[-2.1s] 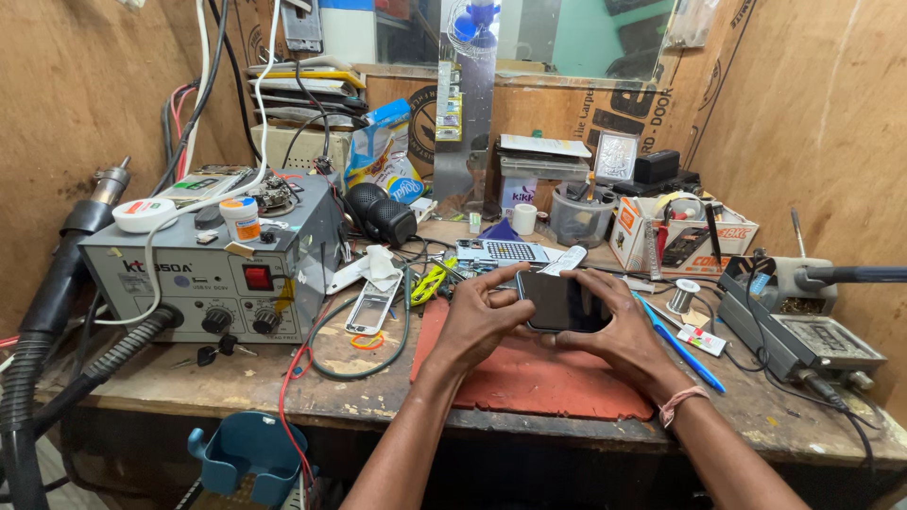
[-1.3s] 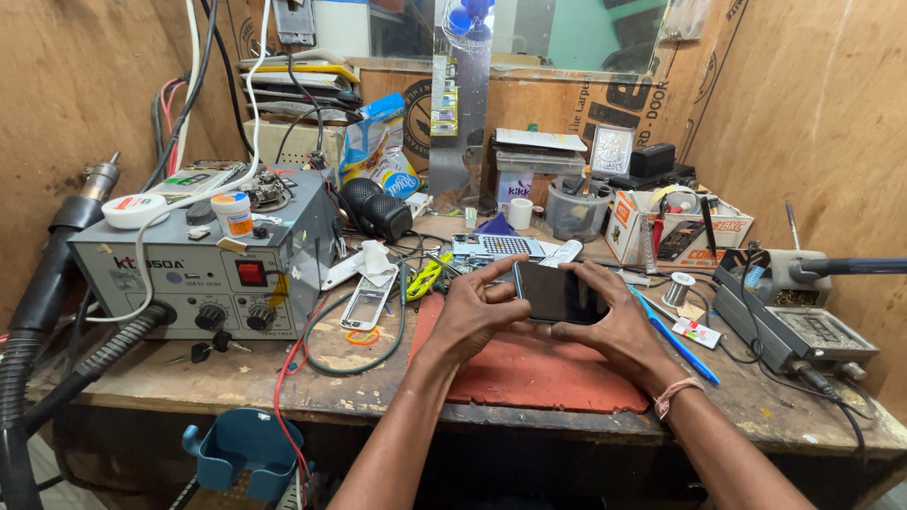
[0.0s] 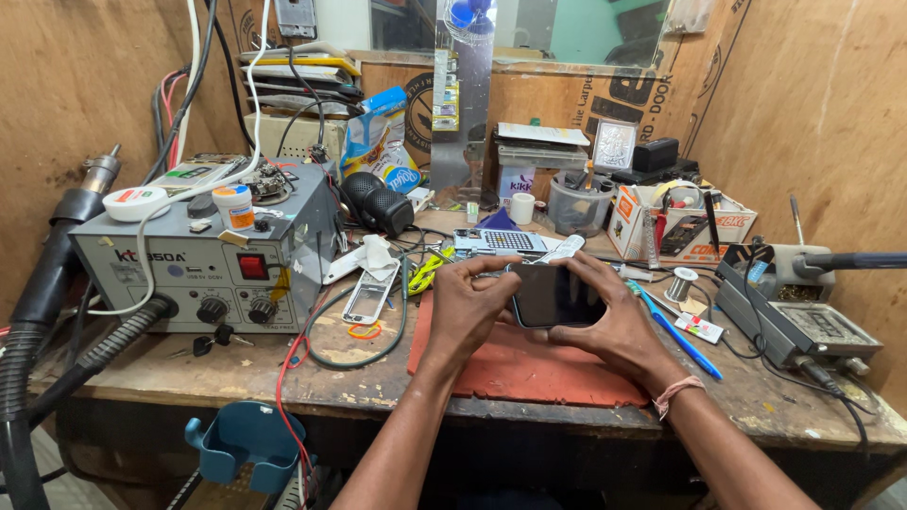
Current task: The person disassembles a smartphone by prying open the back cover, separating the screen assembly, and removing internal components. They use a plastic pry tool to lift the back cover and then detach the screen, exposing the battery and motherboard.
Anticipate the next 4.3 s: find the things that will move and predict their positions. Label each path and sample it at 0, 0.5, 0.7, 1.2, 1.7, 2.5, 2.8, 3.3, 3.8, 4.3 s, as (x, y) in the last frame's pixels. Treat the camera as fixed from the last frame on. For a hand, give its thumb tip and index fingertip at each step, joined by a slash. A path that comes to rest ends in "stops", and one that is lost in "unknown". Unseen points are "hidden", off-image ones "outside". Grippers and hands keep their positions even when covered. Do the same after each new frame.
black smartphone with light blue back: (553, 295) (551, 298) (548, 299) (546, 304) (546, 307) (553, 282) (565, 284) (565, 295) (547, 278) (545, 277)
left hand: (512, 277)/(519, 261) (507, 269)/(514, 266) (509, 264)/(511, 274) (502, 267)/(503, 282) (495, 268)/(497, 287) (536, 288)/(535, 292) (560, 313)/(561, 294) (540, 346)/(550, 302) (526, 315)/(528, 252) (531, 318)/(514, 241)
right hand: (542, 340)/(563, 259) (538, 346)/(552, 267) (537, 347)/(551, 269) (536, 351)/(546, 271) (537, 355)/(544, 276) (577, 291)/(599, 235) (568, 267)/(562, 270) (562, 265)/(573, 259) (525, 310)/(569, 235) (523, 304)/(570, 237)

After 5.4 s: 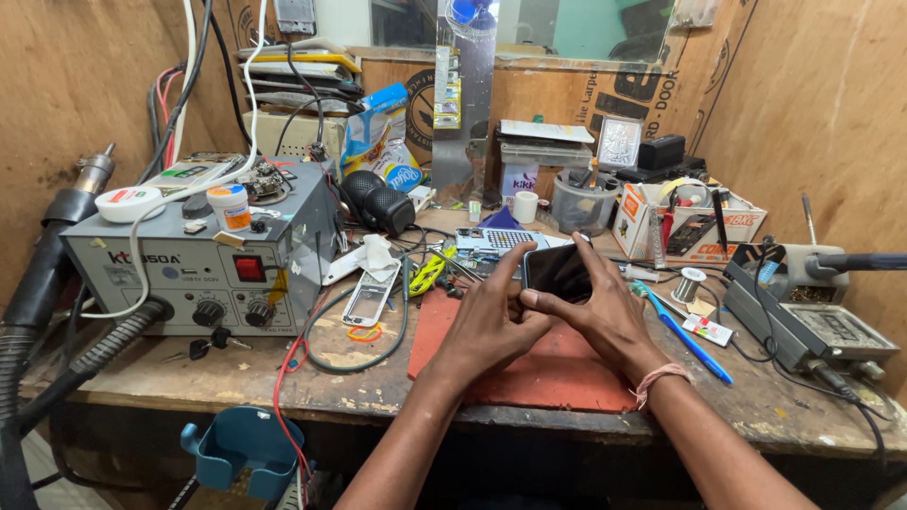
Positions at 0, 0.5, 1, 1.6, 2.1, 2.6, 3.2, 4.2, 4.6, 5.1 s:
black smartphone with light blue back: (557, 275) (557, 277) (551, 283) (548, 289) (545, 295) stops
left hand: (542, 315)/(525, 239) (528, 316)/(532, 242) (517, 285)/(526, 257) (514, 274)/(525, 290) (512, 286)/(522, 300) (516, 291)/(528, 295) (519, 298)/(533, 290) (511, 288)/(519, 303) (509, 287)/(518, 303) (511, 290)/(515, 309)
right hand: (530, 303)/(581, 236) (529, 306)/(582, 234) (526, 318)/(579, 241) (528, 329)/(558, 245) (526, 332)/(547, 254) (524, 333)/(546, 259) (525, 334)/(548, 258) (525, 339)/(545, 260) (526, 342)/(545, 260) (530, 345)/(542, 264)

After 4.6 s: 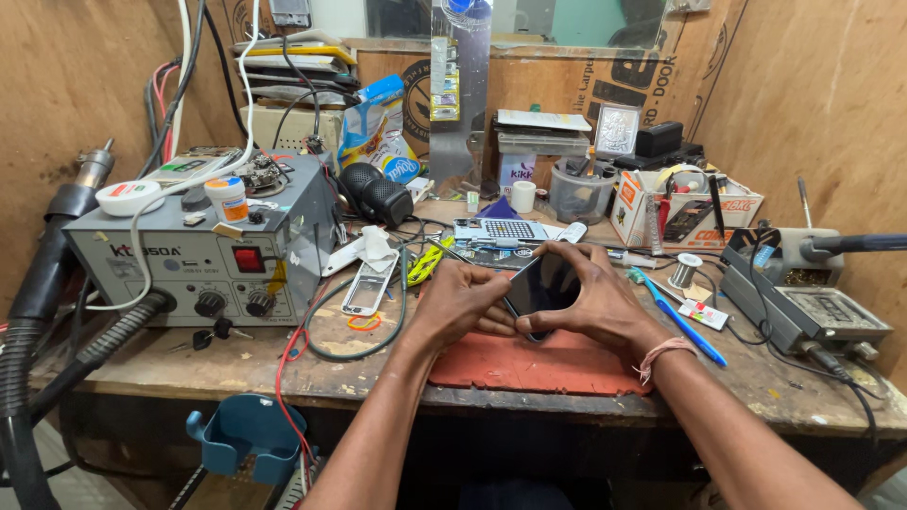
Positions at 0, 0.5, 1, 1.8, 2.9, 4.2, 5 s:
black smartphone with light blue back: (543, 290) (543, 290) (548, 292) (551, 291) (549, 235) (523, 272) (526, 271)
left hand: (507, 277)/(516, 292) (510, 279)/(514, 298) (511, 288)/(515, 303) (515, 284)/(518, 302) (546, 316)/(506, 207) (498, 254)/(515, 270) (505, 259)/(515, 268)
right hand: (525, 330)/(544, 249) (529, 334)/(541, 253) (538, 339)/(546, 251) (538, 337)/(548, 252) (559, 241)/(563, 219) (542, 298)/(558, 279) (521, 303)/(547, 247)

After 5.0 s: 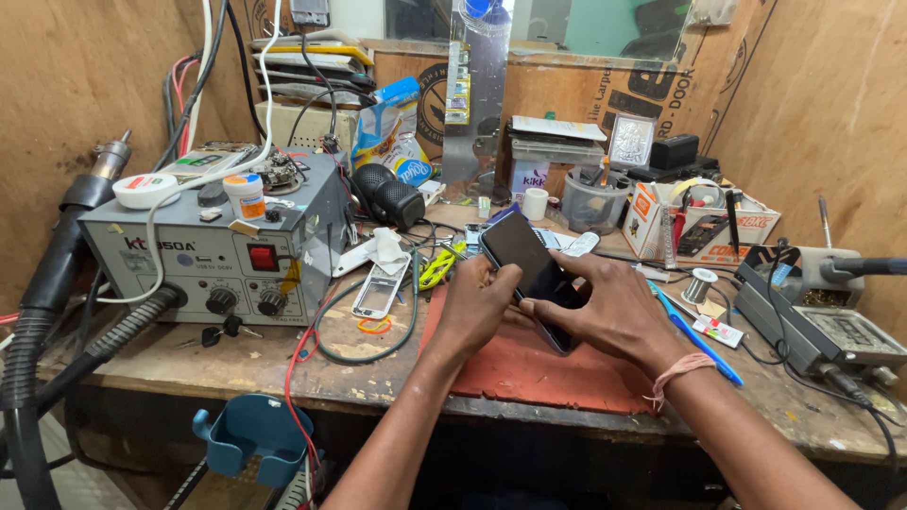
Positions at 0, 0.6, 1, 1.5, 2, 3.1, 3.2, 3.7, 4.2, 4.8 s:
black smartphone with light blue back: (536, 279) (534, 283) (563, 248) (568, 244) (566, 244) (573, 245) (573, 245) (587, 242) (577, 239) (575, 240)
left hand: (515, 266)/(525, 276) (518, 268)/(529, 276) (548, 288)/(569, 291) (557, 302)/(565, 315) (557, 314)/(539, 325) (561, 311)/(559, 291) (564, 315)/(562, 294) (568, 319)/(578, 269) (565, 309)/(573, 292) (560, 308)/(553, 306)
right hand: (530, 312)/(557, 256) (543, 309)/(546, 277) (560, 252)/(564, 264) (557, 260)/(568, 260) (554, 257)/(568, 266) (585, 251)/(567, 268) (587, 251)/(570, 266) (602, 241)/(571, 259) (588, 247)/(574, 256) (582, 252)/(571, 253)

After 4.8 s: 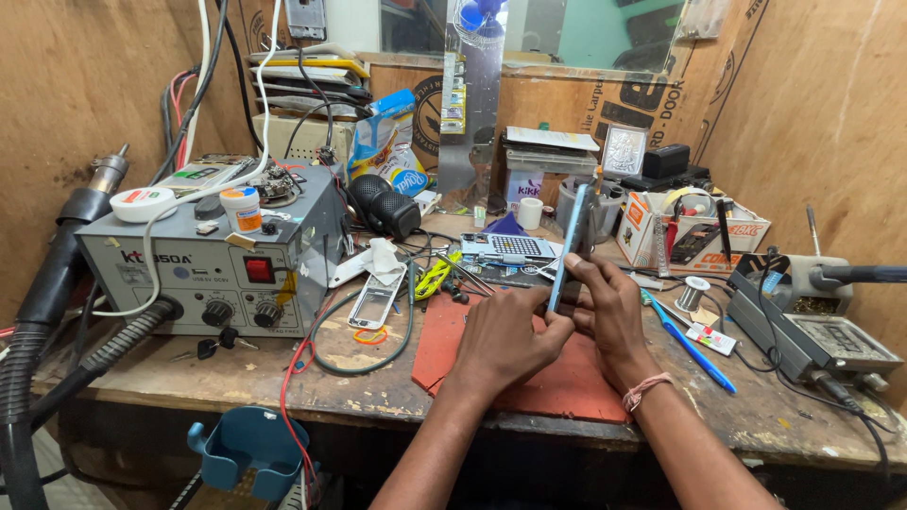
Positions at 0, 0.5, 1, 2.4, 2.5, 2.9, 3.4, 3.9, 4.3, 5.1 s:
black smartphone with light blue back: (570, 249) (564, 256) (566, 253) (566, 255) (565, 255) (548, 266) (550, 273) (568, 258) (532, 282) (539, 289)
left hand: (556, 317)/(549, 315) (564, 333)/(541, 342) (568, 336)/(545, 337) (547, 313)/(547, 314) (547, 311)/(546, 310) (541, 284)/(549, 284) (543, 296)/(537, 297) (516, 268)/(521, 251) (493, 263)/(505, 233) (508, 275)/(506, 243)
right hand: (576, 261)/(566, 262) (567, 262)/(562, 264) (570, 259)/(558, 270) (557, 265)/(573, 248) (556, 264)/(572, 249) (541, 276)/(552, 258) (538, 278)/(553, 267) (563, 275)/(576, 250) (552, 311)/(553, 272) (554, 319)/(561, 277)

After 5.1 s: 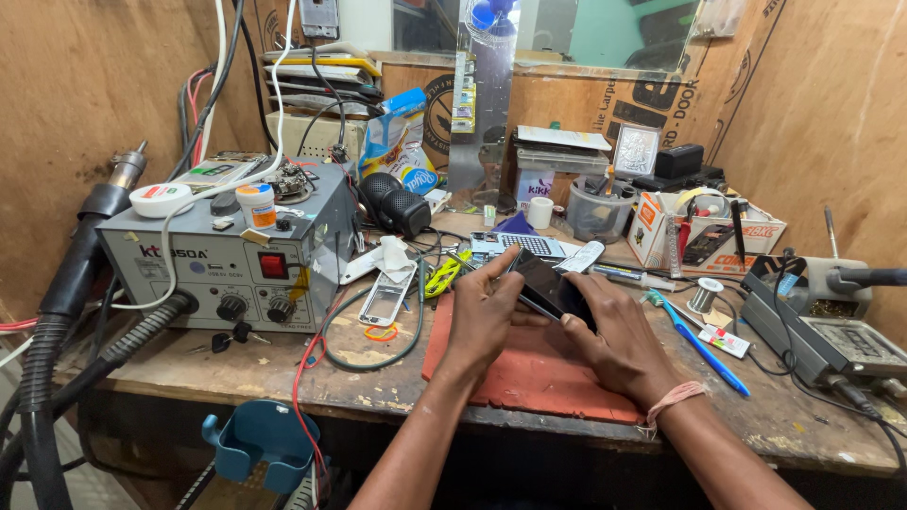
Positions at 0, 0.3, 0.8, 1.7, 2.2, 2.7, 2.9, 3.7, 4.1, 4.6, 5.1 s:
black smartphone with light blue back: (548, 289) (549, 288) (548, 290) (554, 295) (548, 300) (547, 300) (545, 301) (542, 308) (541, 310) (542, 307) (535, 280)
left hand: (517, 274)/(515, 242) (515, 268)/(524, 252) (509, 271)/(519, 252) (531, 280)/(550, 263) (521, 275)/(539, 259) (519, 275)/(545, 259) (516, 276)/(545, 258) (505, 282)/(547, 261) (502, 273)/(547, 260) (506, 266)/(545, 255) (498, 276)/(506, 252)
right hand: (563, 318)/(571, 277) (565, 318)/(571, 278) (554, 320)/(570, 273) (544, 320)/(565, 261) (541, 329)/(560, 267) (539, 330)/(555, 267) (536, 328)/(553, 267) (529, 337)/(546, 273) (533, 343)/(545, 274) (529, 336)/(545, 275) (541, 307)/(559, 277)

